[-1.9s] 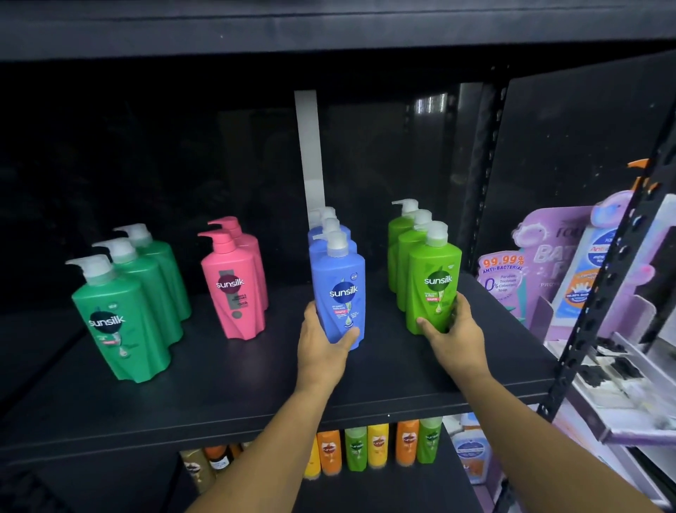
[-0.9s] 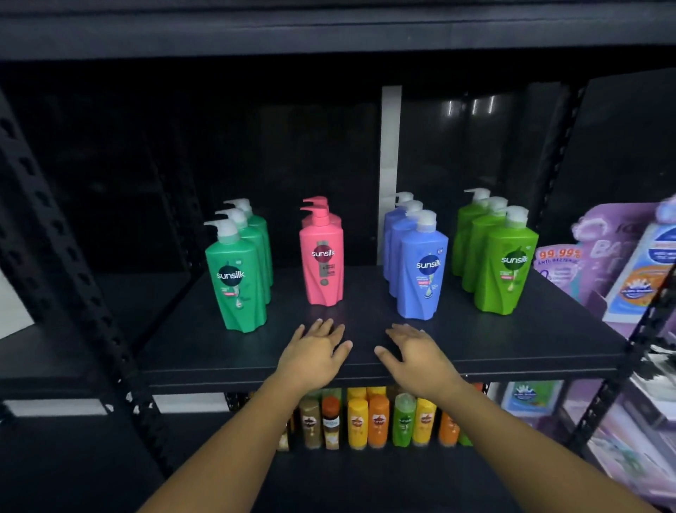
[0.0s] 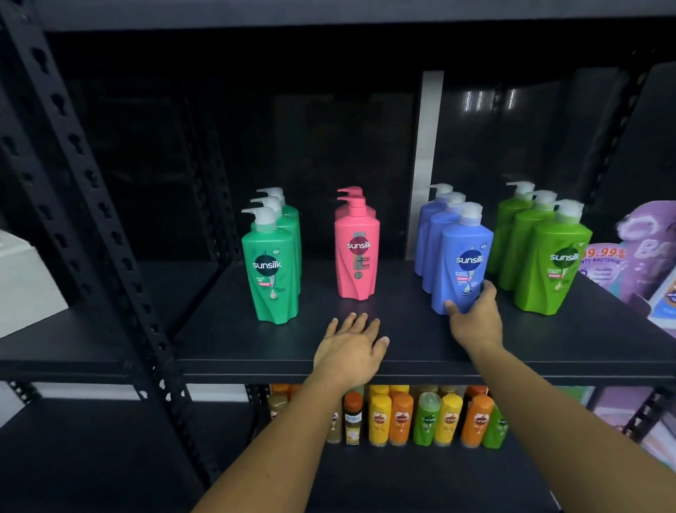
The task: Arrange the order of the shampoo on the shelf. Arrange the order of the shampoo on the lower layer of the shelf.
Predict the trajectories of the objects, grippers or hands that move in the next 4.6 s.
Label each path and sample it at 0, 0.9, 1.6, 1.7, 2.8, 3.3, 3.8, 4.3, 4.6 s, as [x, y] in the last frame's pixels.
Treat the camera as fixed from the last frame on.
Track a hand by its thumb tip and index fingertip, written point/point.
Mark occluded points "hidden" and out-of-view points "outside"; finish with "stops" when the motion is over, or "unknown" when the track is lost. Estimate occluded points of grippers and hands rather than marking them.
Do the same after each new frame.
left hand: [382, 334]/[375, 315] [388, 423]/[393, 393] outside/[385, 481] outside/[392, 489] [358, 508]/[352, 486] [361, 492]/[357, 468] [360, 495]/[356, 476] [358, 495]/[354, 487] [346, 505]/[343, 483]
right hand: [449, 302]/[479, 283] [413, 414]/[410, 380] outside/[427, 498] outside/[432, 506] [387, 512]/[390, 494] [371, 500]/[371, 473] [370, 504]/[370, 480] [369, 506]/[368, 483] [363, 504]/[359, 483]

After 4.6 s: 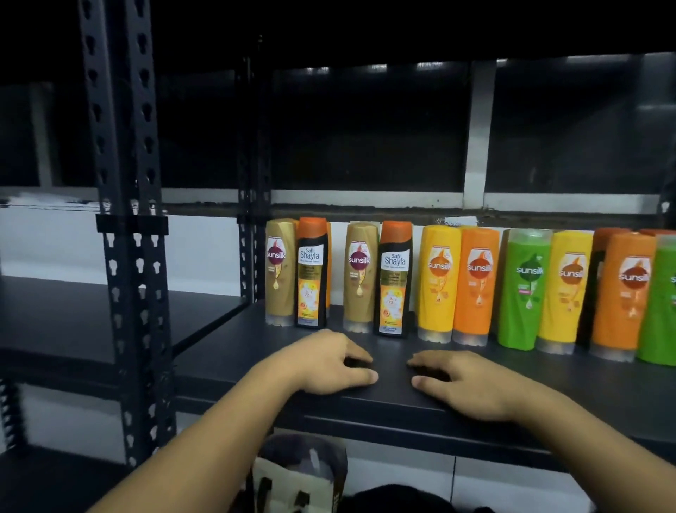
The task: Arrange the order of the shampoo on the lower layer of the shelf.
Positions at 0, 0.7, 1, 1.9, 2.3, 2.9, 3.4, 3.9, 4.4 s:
gold Sunsilk bottle: [280, 272] [280, 271] [281, 271] [364, 283] stops
black Safi Shayla bottle with orange cap: [312, 272] [311, 271] [311, 273] [402, 285] [401, 284] [402, 276] stops
orange Sunsilk bottle: [475, 286] [475, 286] [475, 286] [475, 286] [475, 286] [475, 286] [475, 286] [477, 289] [491, 303]
left hand: [377, 373]/[371, 358] [290, 289]/[271, 269] [290, 294]/[273, 274] [377, 313]/[358, 287] [371, 320]/[356, 297] [455, 375]/[447, 364] [494, 285]/[488, 275] [515, 255]/[494, 224] [527, 257]/[503, 222]
right hand: [412, 375]/[404, 356] [298, 301]/[314, 279] [300, 304]/[313, 284] [399, 320]/[411, 288] [398, 324]/[410, 293] [473, 372]/[466, 358] [514, 376]/[509, 357] stops

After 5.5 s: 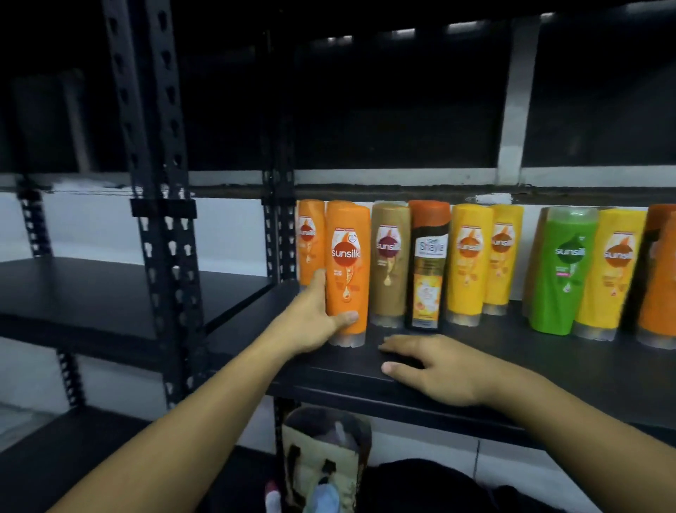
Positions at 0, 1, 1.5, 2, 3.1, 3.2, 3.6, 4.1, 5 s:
orange Sunsilk bottle: [346, 273] [307, 251] stops
left hand: [359, 311]/[337, 265] [312, 281]/[299, 252] [313, 280]/[299, 251] [309, 280]/[295, 253] [358, 351]/[362, 334] [393, 358]/[396, 341] [575, 374]/[565, 354] [621, 369]/[608, 352] [619, 369]/[606, 353]
right hand: [384, 363]/[378, 341] [337, 347]/[332, 325] [336, 346]/[333, 325] [337, 345]/[334, 325] [380, 351]/[380, 348] [416, 360]/[420, 358] [592, 372]/[583, 365] outside [651, 317]/outside

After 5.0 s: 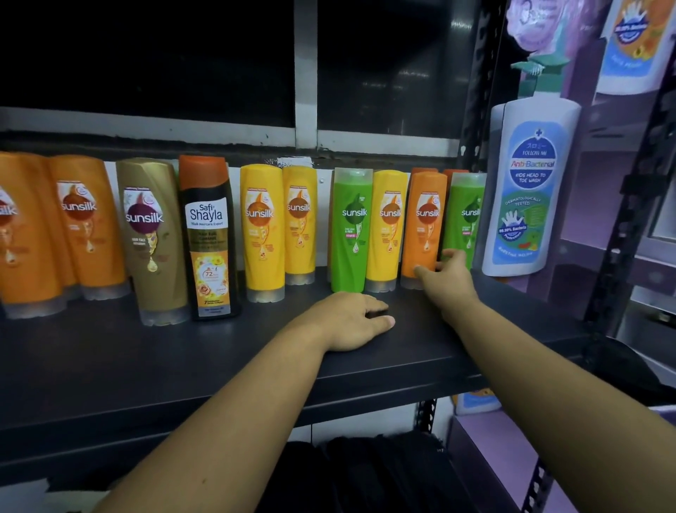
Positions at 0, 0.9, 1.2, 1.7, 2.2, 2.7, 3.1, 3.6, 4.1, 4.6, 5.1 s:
orange Sunsilk bottle: [424, 228] [423, 230] [423, 230] [429, 247] [247, 263] [57, 255] [69, 236] [70, 233] [68, 232] [74, 233] [74, 233]
left hand: [393, 316]/[388, 303] [393, 316]/[388, 302] [393, 316]/[387, 302] [385, 317]/[373, 298] [181, 354]/[195, 324] [27, 343]/[42, 328] [22, 342]/[35, 326] [24, 341]/[36, 325] [22, 342]/[35, 325] [11, 345]/[27, 328] [121, 271]/[93, 215]
right hand: [417, 265]/[443, 253] [403, 265]/[434, 254] [403, 264]/[425, 249] [411, 290]/[424, 262] [226, 332]/[257, 267] [38, 318]/[86, 260] [51, 287]/[96, 251] [52, 282]/[94, 255] [52, 281]/[96, 258] [71, 356]/[80, 322] [190, 244]/[223, 198]

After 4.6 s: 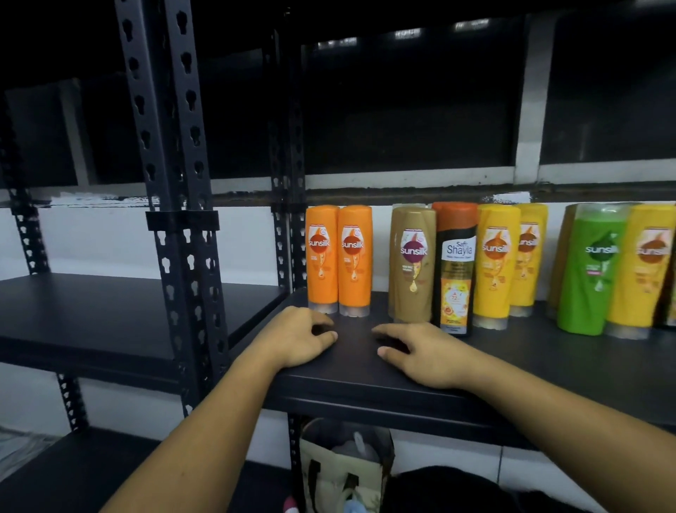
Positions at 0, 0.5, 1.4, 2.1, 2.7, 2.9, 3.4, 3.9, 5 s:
gold Sunsilk bottle: [412, 267] [412, 267] [417, 270] [419, 271] [519, 288] [552, 289] [548, 285] stops
black Safi Shayla bottle with orange cap: [455, 269] [455, 269] [454, 271] [460, 271] [559, 287] [585, 284] stops
green Sunsilk bottle: [591, 270] [591, 270] [591, 270] [591, 270] [591, 270] [591, 270] [591, 270] [600, 272] [638, 291]
left hand: [336, 332]/[335, 321] [409, 291]/[384, 249] [439, 245]/[408, 215] [434, 251]/[411, 220] [540, 270]/[503, 226] [587, 266]/[531, 222] [583, 285]/[515, 239] [567, 353]/[503, 294] [546, 361]/[500, 345]
right hand: [378, 347]/[372, 323] [460, 275]/[481, 238] [456, 249]/[475, 217] [458, 253]/[479, 219] [552, 271]/[580, 228] [577, 268]/[603, 226] [612, 257]/[613, 229] [599, 231]/[604, 198] [641, 257]/[675, 228]

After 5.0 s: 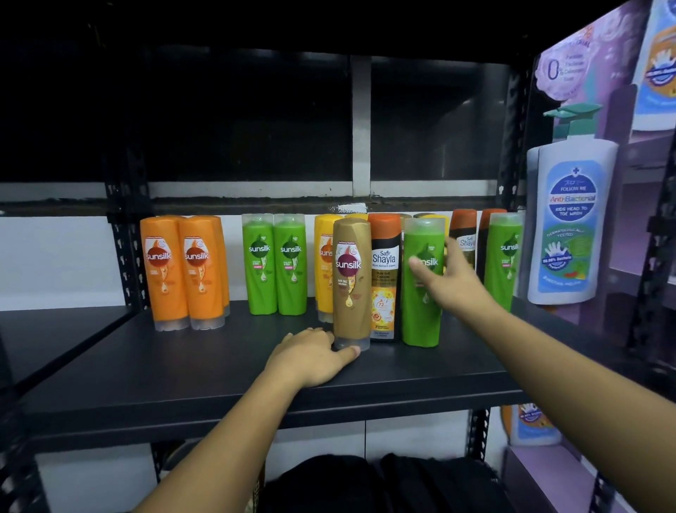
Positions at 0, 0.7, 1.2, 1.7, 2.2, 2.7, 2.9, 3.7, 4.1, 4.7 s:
green Sunsilk bottle: [423, 281] [386, 292] [287, 296] [255, 273] stops
left hand: [358, 345]/[335, 337] [348, 326]/[332, 342] [296, 320]/[282, 294] [260, 293]/[248, 279] [260, 294]/[245, 271] [261, 246]/[241, 219] [279, 217]/[266, 186] [283, 212]/[279, 209] [267, 216]/[267, 220] [267, 217]/[267, 222]
right hand: [410, 257]/[435, 234] [392, 347]/[389, 322] [293, 357]/[294, 332] [263, 361]/[270, 338] [262, 359]/[267, 339] [262, 360]/[268, 337] [261, 360]/[267, 336] stops

